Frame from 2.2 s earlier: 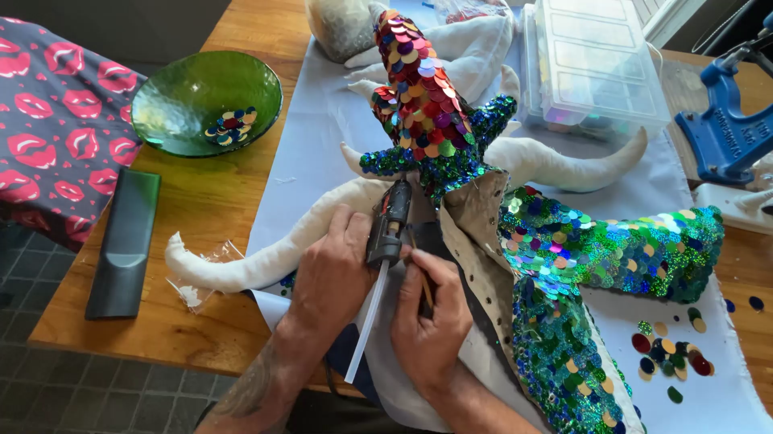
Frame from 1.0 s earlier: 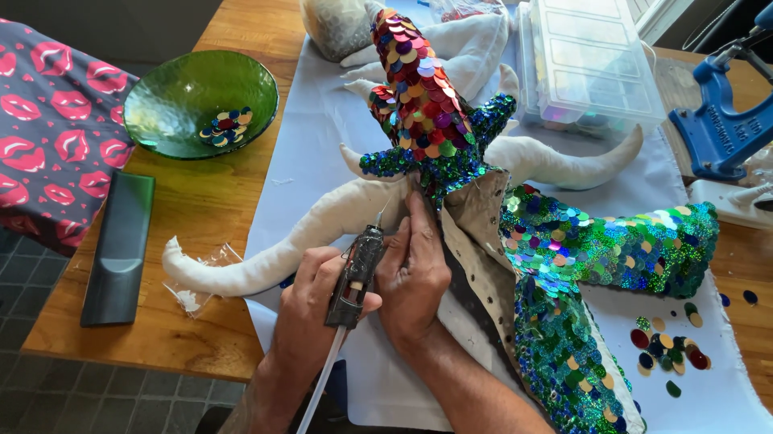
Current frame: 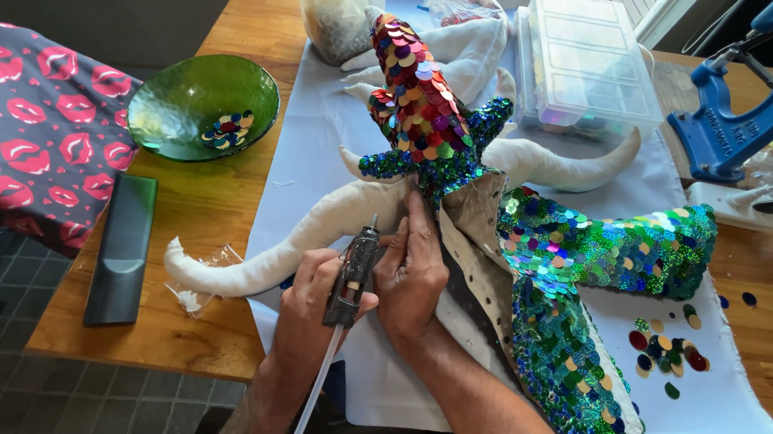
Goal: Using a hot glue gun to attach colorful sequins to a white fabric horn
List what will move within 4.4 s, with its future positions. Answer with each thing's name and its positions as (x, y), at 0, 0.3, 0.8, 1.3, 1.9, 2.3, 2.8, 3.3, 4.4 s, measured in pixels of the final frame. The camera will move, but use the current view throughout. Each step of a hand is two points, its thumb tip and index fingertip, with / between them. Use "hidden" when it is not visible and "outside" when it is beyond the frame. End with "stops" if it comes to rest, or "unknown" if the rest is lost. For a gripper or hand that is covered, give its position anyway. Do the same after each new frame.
black hot glue gun: (354, 277) (353, 278) (352, 279) (351, 280) (292, 307) (288, 311) (292, 304) (289, 299) (350, 250)
thin wooden pick tool: hidden hidden hidden hidden (400, 276) (389, 276) (378, 277) (388, 277) (413, 264)
left hand: (375, 299)/(350, 261) (373, 299)/(350, 260) (373, 301)/(349, 261) (372, 302)/(347, 263) (319, 334)/(295, 299) (304, 348)/(304, 328) (306, 337)/(316, 316) (303, 329)/(311, 309) (373, 277)/(353, 259)
right hand: (404, 225)/(412, 197) (401, 227)/(413, 198) (401, 224)/(414, 196) (401, 227)/(412, 199) (382, 275)/(379, 265) (368, 274)/(362, 283) (358, 279)/(352, 281) (372, 274)/(364, 274) (404, 270)/(414, 242)

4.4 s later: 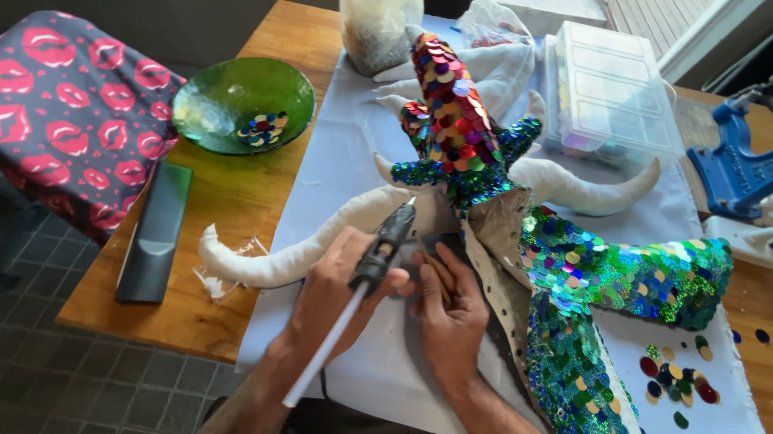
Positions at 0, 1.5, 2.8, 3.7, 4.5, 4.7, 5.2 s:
black hot glue gun: (383, 247) (411, 226) (384, 250) (291, 321) (294, 314) (308, 303) (401, 242)
thin wooden pick tool: (436, 268) (437, 222) (434, 210) (386, 256) (383, 255) (406, 259) (443, 254)
left hand: (404, 274)/(383, 257) (428, 247)/(397, 235) (406, 276)/(378, 246) (307, 346)/(307, 314) (307, 340)/(305, 314) (320, 333)/(312, 307) (422, 270)/(385, 249)
right hand: (427, 272)/(438, 247) (438, 239)/(430, 223) (434, 228)/(425, 216) (370, 259)/(369, 256) (372, 253)/(368, 253) (400, 261)/(396, 255) (443, 262)/(438, 246)

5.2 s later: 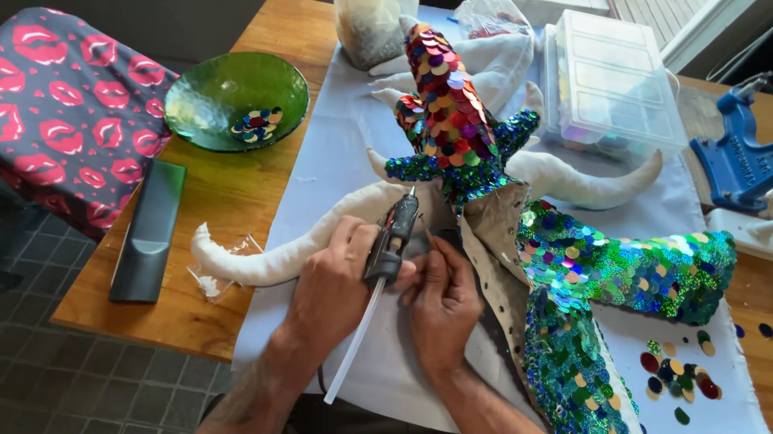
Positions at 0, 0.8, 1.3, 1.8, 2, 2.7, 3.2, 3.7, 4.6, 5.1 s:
black hot glue gun: (393, 239) (398, 227) (397, 228) (399, 227) (394, 232) (307, 330) (301, 328) (301, 333) (307, 334) (308, 334)
thin wooden pick tool: (436, 251) (436, 272) (436, 277) (436, 279) (437, 278) (414, 281) (414, 277) (418, 256) (421, 224) (422, 223)
small green sequin: hidden hidden hidden hidden hidden hidden (380, 279) (400, 213) hidden hidden
left hand: (414, 267)/(376, 246) (416, 253)/(380, 234) (415, 253)/(378, 235) (415, 249)/(376, 237) (412, 255)/(374, 238) (321, 361)/(320, 311) (315, 361)/(316, 310) (316, 366)/(319, 313) (321, 364)/(322, 313) (323, 365)/(321, 313)
right hand: (436, 258)/(431, 242) (426, 252)/(422, 239) (426, 257)/(428, 246) (425, 257)/(429, 246) (421, 258)/(426, 248) (397, 275)/(393, 289) (398, 270)/(394, 278) (407, 258)/(415, 232) (414, 223)/(424, 197) (415, 223)/(423, 196)

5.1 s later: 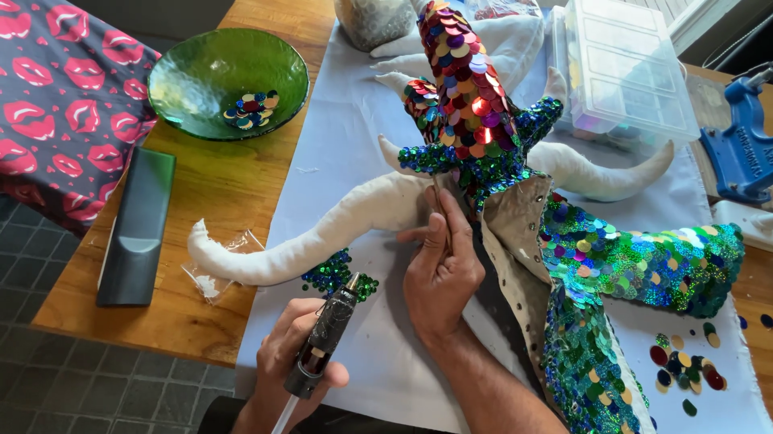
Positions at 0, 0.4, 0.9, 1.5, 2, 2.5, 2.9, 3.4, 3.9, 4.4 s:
black hot glue gun: (322, 341) (321, 340) (324, 337) (250, 354) (266, 353) (255, 351) (266, 333) (391, 251) (405, 226) (402, 223)
thin wooden pick tool: (443, 222) (446, 222) (449, 216) (410, 345) (363, 288) (354, 297) (400, 280) (454, 243) (461, 232) (457, 230)
left hand: (342, 376)/(334, 317) (341, 375)/(333, 315) (344, 373)/(336, 313) (279, 391)/(272, 347) (286, 393)/(292, 339) (268, 391)/(284, 348) (274, 371)/(297, 330) (415, 287)/(388, 254) (426, 251)/(400, 229) (426, 249)/(394, 231)
right hand: (437, 221)/(443, 192) (438, 224)/(449, 196) (444, 223)/(452, 193) (390, 342)/(388, 340) (347, 297)/(338, 298) (339, 304)/(330, 300) (386, 280)/(375, 273) (445, 253)/(458, 217) (457, 231)/(463, 203) (455, 231)/(462, 202)

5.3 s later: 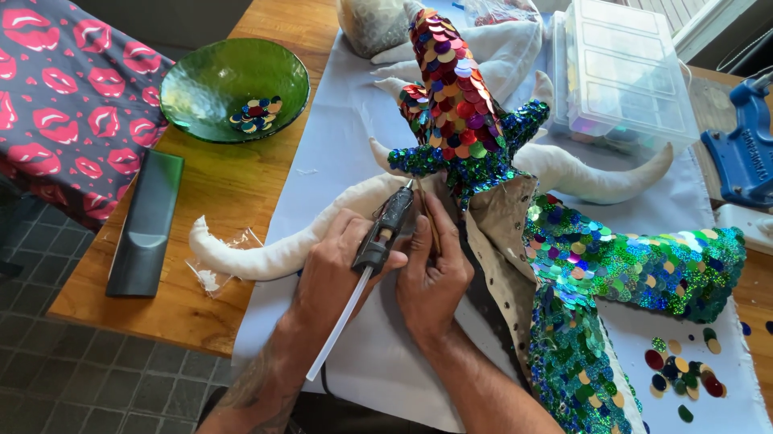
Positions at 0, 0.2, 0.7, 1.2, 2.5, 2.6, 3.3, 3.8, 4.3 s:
black hot glue gun: (384, 229) (377, 230) (367, 242) (267, 330) (271, 326) (293, 315) (417, 233) (415, 228) (414, 226)
thin wooden pick tool: (431, 222) (430, 223) (443, 246) (369, 288) (398, 299) (422, 300) (448, 223) stops
left hand: (408, 252)/(379, 235) (402, 255)/(374, 238) (388, 272)/(364, 238) (282, 364)/(291, 312) (286, 359)/(292, 310) (306, 351)/(303, 307) (400, 253)/(406, 224) (397, 252)/(404, 220) (393, 248)/(402, 222)
right hand: (425, 222)/(433, 194) (426, 222)/(433, 194) (433, 242)/(441, 214) (359, 290)/(347, 285) (386, 293)/(372, 289) (410, 286)/(402, 268) (448, 240)/(446, 222) (444, 238)/(435, 227) (439, 237)/(428, 233)

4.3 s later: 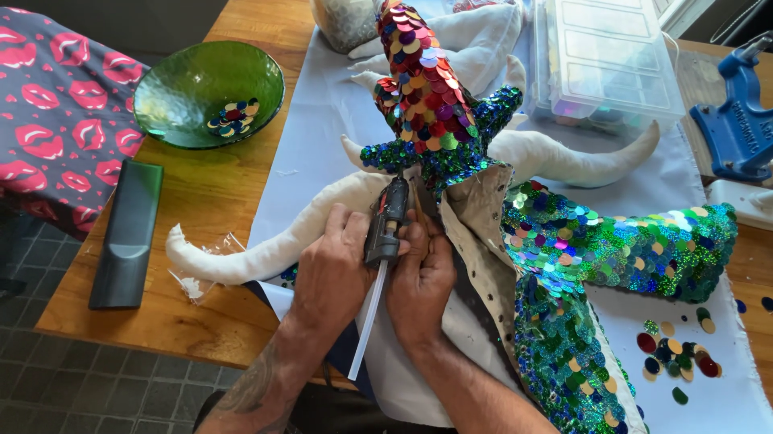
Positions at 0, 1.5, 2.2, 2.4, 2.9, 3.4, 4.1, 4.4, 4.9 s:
black hot glue gun: (388, 221) (330, 281) (246, 324) (264, 311) (311, 387) (252, 319) (355, 225) stops
thin wooden pick tool: (419, 212) (421, 243) (377, 271) (374, 265) (375, 275) (386, 271) (401, 255) (402, 238) (401, 240)
left hand: (368, 244)/(375, 218) (358, 308)/(320, 277) (259, 355)/(269, 328) (276, 344)/(277, 319) (301, 407)/(324, 416) (258, 392)/(274, 322) (374, 256)/(346, 221) (377, 253)/(347, 216) (376, 247)/(343, 226)
right hand: (413, 230)/(403, 226) (412, 237)/(409, 219) (361, 272)/(359, 269) (353, 269)/(352, 262) (357, 278)/(355, 284) (367, 267)/(360, 280) (391, 248)/(396, 223) (397, 239)/(401, 214) (395, 240)/(399, 215)

